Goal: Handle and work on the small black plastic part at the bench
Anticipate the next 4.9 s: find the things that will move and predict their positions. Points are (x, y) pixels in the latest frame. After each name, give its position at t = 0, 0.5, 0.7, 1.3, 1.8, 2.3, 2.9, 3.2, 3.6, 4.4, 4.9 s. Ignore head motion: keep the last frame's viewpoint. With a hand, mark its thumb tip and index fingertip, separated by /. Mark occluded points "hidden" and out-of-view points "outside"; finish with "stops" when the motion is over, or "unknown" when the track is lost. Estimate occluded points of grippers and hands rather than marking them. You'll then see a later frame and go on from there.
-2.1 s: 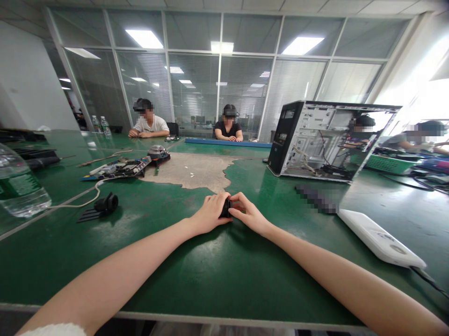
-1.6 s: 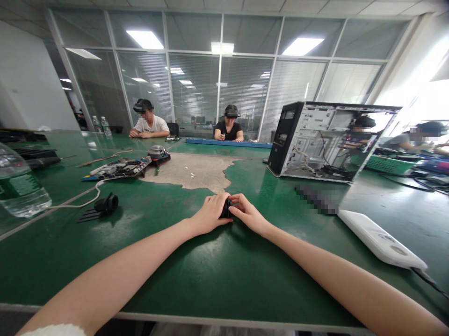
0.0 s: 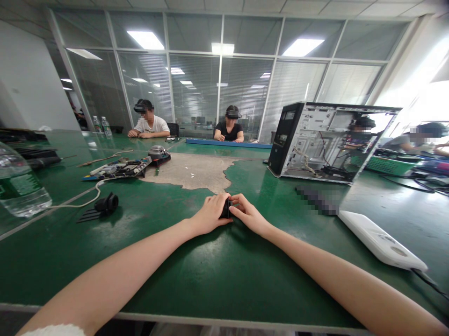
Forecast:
left hand: (233, 221)/(233, 198) (233, 221)/(233, 198) (232, 221)/(233, 198) (233, 222)/(233, 194) (232, 221)/(232, 198) (232, 220)/(234, 196) (227, 224)/(235, 194) (228, 222)/(227, 191) (235, 216)/(226, 194) (229, 219)/(232, 195) (230, 219)/(232, 195)
right hand: (232, 209)/(230, 202) (232, 207)/(232, 202) (235, 203)/(236, 200) (229, 209)/(231, 205) (231, 207)/(230, 204) (231, 206)/(231, 202) (225, 216)/(226, 201) (225, 214)/(228, 199) (230, 217)/(227, 197) (231, 207)/(231, 202) (231, 206)/(230, 200)

